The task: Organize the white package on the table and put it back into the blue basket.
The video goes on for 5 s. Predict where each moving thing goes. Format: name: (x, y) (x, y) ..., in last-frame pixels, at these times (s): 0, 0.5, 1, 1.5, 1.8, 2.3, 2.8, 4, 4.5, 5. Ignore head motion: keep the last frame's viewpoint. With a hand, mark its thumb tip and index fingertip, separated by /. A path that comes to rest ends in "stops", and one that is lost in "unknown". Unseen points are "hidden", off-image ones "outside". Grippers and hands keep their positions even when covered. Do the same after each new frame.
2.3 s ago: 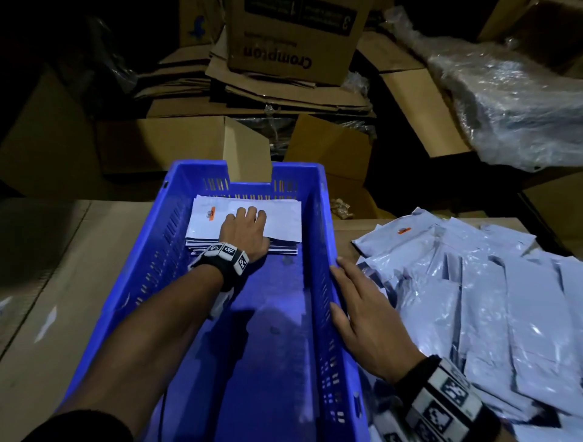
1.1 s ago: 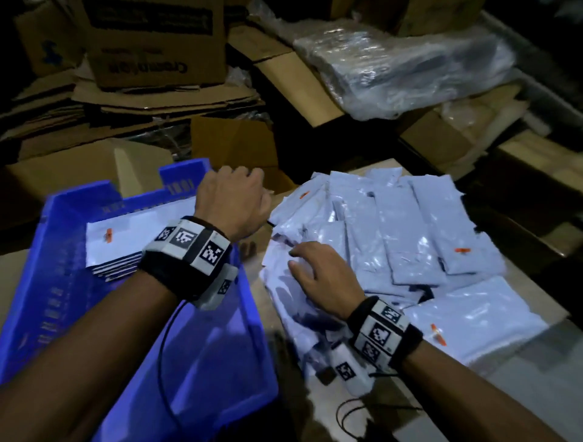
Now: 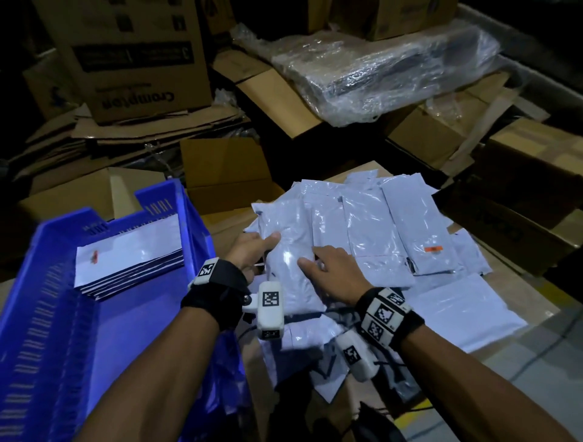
white package with printed label: (290, 255) (279, 239) (279, 217) (249, 225) (253, 221) (271, 238) (267, 239) (254, 223) (264, 207) (252, 214)
left hand: (282, 235)/(283, 239) (236, 189)/(247, 191) (233, 187)/(219, 185) (205, 202)/(203, 195) (193, 198)/(197, 194) (194, 212)/(207, 220) (193, 211)/(203, 221) (138, 214)/(152, 235) (175, 227)/(182, 234) (152, 257)/(154, 264)
right hand: (302, 260)/(312, 272) (296, 267)/(293, 241) (299, 259)/(300, 229) (288, 250)/(305, 222) (288, 252)/(310, 226) (308, 249)/(312, 225) (319, 214)/(302, 221) (298, 236)/(294, 247) (299, 216)/(292, 210) (284, 224)/(279, 216)

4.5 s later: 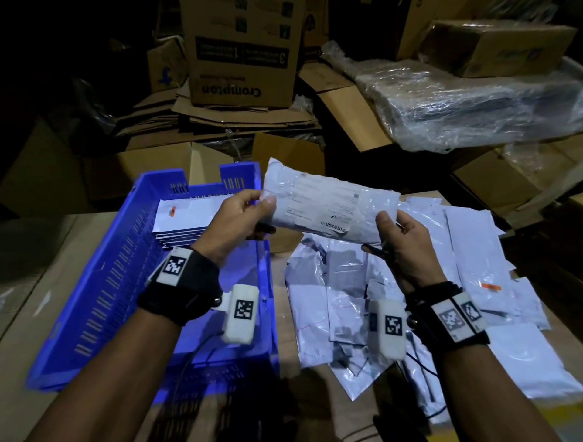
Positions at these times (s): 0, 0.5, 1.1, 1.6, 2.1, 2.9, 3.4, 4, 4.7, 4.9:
white package with printed label: (330, 205) (315, 209) (208, 216) (210, 259) (213, 267) (205, 257) (187, 260) stops
white package with orange sticker near end: (392, 217) (392, 217) (392, 217) (392, 217) (392, 217) (392, 217) (392, 217) (392, 217) (397, 223) (396, 201)
left hand: (272, 196)/(273, 204) (245, 216)/(246, 222) (135, 234)/(124, 224) (124, 254)/(115, 224) (128, 263)/(115, 225) (135, 254)/(120, 229) (236, 197)/(232, 195) (375, 257)/(367, 262) (367, 239)/(371, 235) (366, 228)/(367, 212)
right hand: (378, 214)/(371, 208) (365, 216)/(358, 211) (222, 205)/(222, 204) (223, 250)/(226, 251) (200, 280)/(200, 254) (195, 250)/(204, 238) (304, 222)/(310, 215) (409, 269)/(418, 257) (408, 254)/(412, 246) (401, 245)/(401, 238)

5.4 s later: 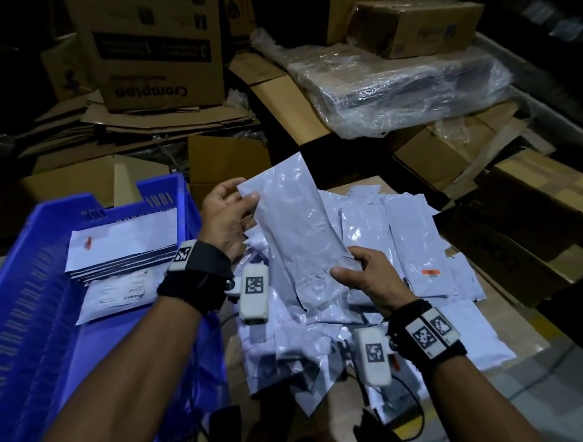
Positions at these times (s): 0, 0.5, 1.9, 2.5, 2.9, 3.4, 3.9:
white package with orange sticker near end: (299, 232) (297, 235) (272, 232) (283, 221) (280, 201) (256, 204) (270, 219)
left hand: (256, 195)/(246, 182) (249, 203)/(248, 192) (202, 196)/(192, 203) (245, 244)/(257, 222) (253, 217)/(256, 208) (235, 219)/(233, 206) (209, 201)/(180, 188)
right hand: (331, 271)/(331, 264) (346, 248)/(347, 245) (319, 256)/(317, 241) (322, 231)/(316, 232) (292, 242)/(302, 224) (290, 258)/(290, 252) (294, 257)/(292, 240)

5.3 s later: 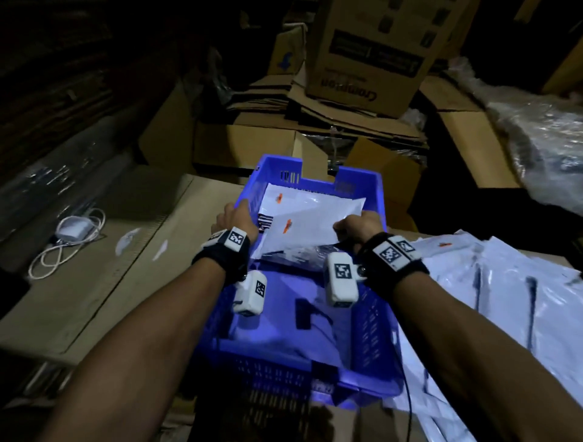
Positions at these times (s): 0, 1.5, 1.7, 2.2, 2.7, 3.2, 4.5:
white package with orange sticker near end: (308, 226) (298, 244) (299, 243) (298, 244) (297, 244) (296, 245) (311, 249)
left hand: (250, 228)/(246, 204) (290, 259)/(296, 235) (290, 256)/(295, 234) (289, 265)/(292, 235) (281, 263)/(291, 232) (287, 264)/(292, 233) (311, 219)/(302, 215)
right hand: (339, 228)/(344, 222) (337, 250)/(346, 253) (337, 248)/(345, 251) (332, 258)/(347, 253) (320, 250)/(330, 253) (331, 253)/(339, 253) (344, 214)/(349, 207)

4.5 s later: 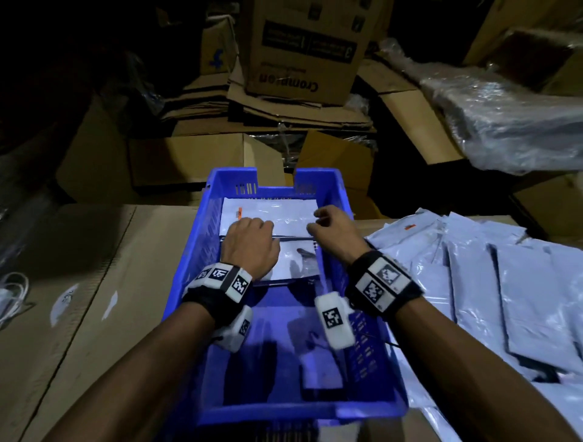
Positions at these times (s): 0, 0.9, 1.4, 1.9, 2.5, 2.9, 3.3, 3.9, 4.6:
white package with central orange sticker: (474, 287) (474, 287) (481, 291) (504, 267) (510, 298) (508, 301) (496, 310) (479, 290) (507, 247)
left hand: (277, 236)/(267, 231) (482, 291)/(456, 275) (478, 297)/(476, 297) (513, 259)/(497, 247) (481, 227)/(480, 228) (492, 229)/(475, 222) (513, 247)/(500, 245) (468, 217)/(465, 220) (481, 268)/(508, 235)
right hand: (311, 225)/(314, 214) (515, 306)/(511, 293) (509, 310)/(504, 305) (523, 301)/(522, 280) (536, 329)/(531, 306) (538, 333)/(535, 318) (528, 338)/(522, 321) (535, 335)/(532, 332) (582, 259)/outside

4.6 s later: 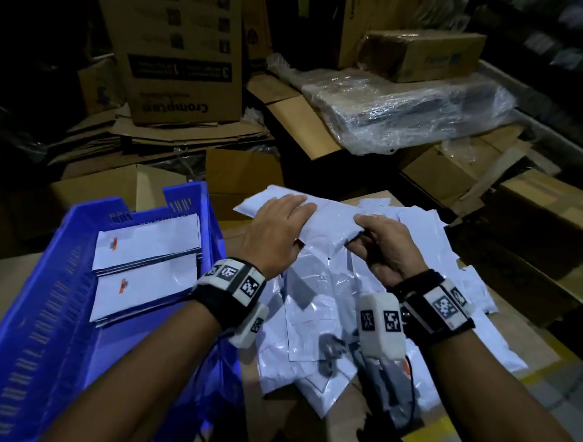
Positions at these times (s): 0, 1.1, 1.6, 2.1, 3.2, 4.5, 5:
white package with central orange sticker: (314, 219) (249, 218) (147, 224) (135, 273) (146, 280) stops
plain glossy white package: (376, 253) (376, 253) (376, 253) (376, 253) (376, 253) (376, 253) (373, 272)
left hand: (299, 243)/(311, 208) (176, 188)/(185, 189) (70, 237)/(61, 230) (121, 278)/(116, 275) (134, 286)/(128, 272) (296, 226)/(288, 224) (369, 269)/(357, 267)
right hand: (355, 215)/(357, 220) (300, 248)/(302, 239) (188, 215)/(185, 213) (170, 249)/(171, 256) (171, 280)/(176, 264) (364, 263)/(370, 249) (390, 275)/(398, 270)

